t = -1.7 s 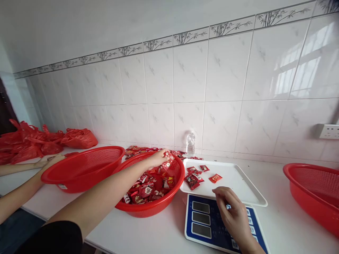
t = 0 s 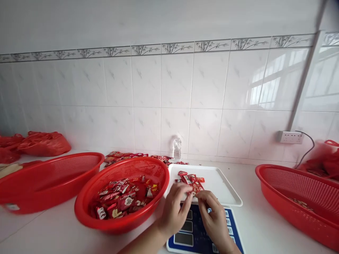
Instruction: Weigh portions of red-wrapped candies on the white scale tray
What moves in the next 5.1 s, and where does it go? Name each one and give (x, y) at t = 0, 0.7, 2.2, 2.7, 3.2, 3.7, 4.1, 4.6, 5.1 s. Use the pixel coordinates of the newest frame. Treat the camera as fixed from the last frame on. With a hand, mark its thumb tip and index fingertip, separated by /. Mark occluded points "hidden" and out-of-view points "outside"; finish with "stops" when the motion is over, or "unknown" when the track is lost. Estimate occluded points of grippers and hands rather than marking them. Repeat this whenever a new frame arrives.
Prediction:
first bunch of red-wrapped candies: (190, 180) (190, 180) (186, 177) (185, 178) (182, 177) (187, 171) (195, 174) (194, 173) (190, 172)
red packet with white floral pattern: (197, 188) (197, 188) (182, 189) (179, 190) (181, 192) stops
left hand: (190, 197)/(194, 192) (185, 202)/(186, 207) (174, 188)/(182, 205) (178, 192)/(180, 199) (180, 194)/(182, 196) (181, 195)/(184, 194) (182, 196)/(185, 203) (182, 197)/(185, 195) (182, 197)/(186, 200)
right hand: (201, 200)/(195, 199) (199, 194)/(194, 188) (194, 183)/(193, 180) (190, 174)/(188, 171) (178, 183)/(177, 173) (183, 177)/(185, 173) (191, 177)/(196, 176) (190, 178)/(193, 175) (187, 174)/(189, 172)

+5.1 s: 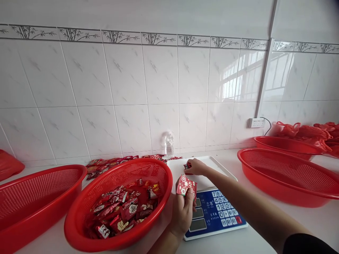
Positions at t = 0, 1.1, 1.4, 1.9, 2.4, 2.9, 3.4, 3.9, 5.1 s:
first bunch of red-wrapped candies: (188, 166) (191, 178) (199, 176) (261, 157) hidden hidden hidden hidden hidden
red packet with white floral pattern: (186, 187) (188, 191) (196, 184) (260, 161) hidden hidden hidden hidden hidden
second bunch of red-wrapped candies: hidden hidden hidden hidden hidden hidden hidden (159, 185) (190, 178)
left hand: (192, 189)/(193, 192) (195, 190)/(196, 189) (199, 192)/(190, 174) (201, 195)/(194, 177) (204, 199)/(198, 180) (215, 223)/(217, 208) (142, 197)/(136, 188) (162, 190)/(154, 187) (185, 167)/(182, 163)
right hand: (187, 168)/(187, 165) (187, 185)/(187, 175) (194, 178)/(195, 169) (254, 152)/(259, 149) (229, 161)/(229, 155) (204, 192)/(199, 188) (211, 189)/(207, 185) stops

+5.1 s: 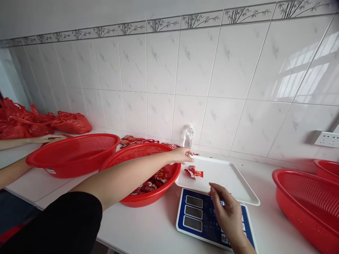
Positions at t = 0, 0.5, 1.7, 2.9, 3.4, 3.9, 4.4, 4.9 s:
red packet with yellow label: hidden (162, 174) (169, 158) (204, 177) (204, 177) (204, 177) (204, 177) (205, 180)
left hand: (194, 162)/(193, 157) (162, 183)/(161, 173) (173, 155)/(167, 158) (160, 183)/(162, 172) (165, 161)/(165, 158) (198, 166)/(201, 157) (203, 159)/(201, 153) (195, 206)/(198, 206)

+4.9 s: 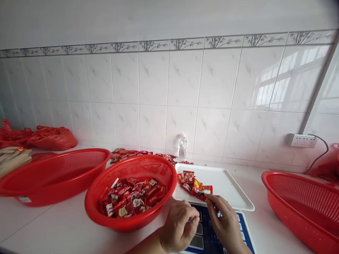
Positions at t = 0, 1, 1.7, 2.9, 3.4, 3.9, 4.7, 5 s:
second bunch of red-wrapped candies: (189, 182) (189, 182) (186, 175) (185, 172) (182, 176) (192, 168) (183, 176) (185, 172)
red packet with yellow label: (203, 190) (214, 179) hidden hidden hidden hidden hidden hidden
left hand: (195, 219)/(199, 219) (192, 216)/(195, 223) stops
right hand: (209, 201)/(204, 196) (217, 175)/(215, 175) (181, 184)/(185, 167) (184, 170)/(186, 166) (178, 178)/(179, 172) (188, 169)/(189, 165) (181, 183)/(181, 178) (184, 176)/(184, 172)

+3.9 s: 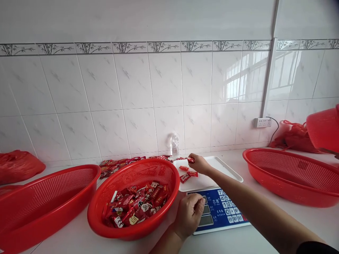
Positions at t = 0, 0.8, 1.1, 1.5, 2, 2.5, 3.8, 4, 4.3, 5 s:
second bunch of red-wrapped candies: (190, 164) (184, 173) (185, 168) (180, 166) (189, 158) (188, 163) (179, 166) (180, 166) (185, 162) (213, 163)
right hand: (187, 165)/(187, 161) (184, 179)/(183, 174) (185, 172)/(184, 169) (179, 170)/(179, 165) (188, 163)/(189, 159) (187, 166)/(188, 162) (177, 169)/(177, 165) (178, 169)/(178, 165) (184, 164)/(184, 161) (208, 153)/(207, 155)

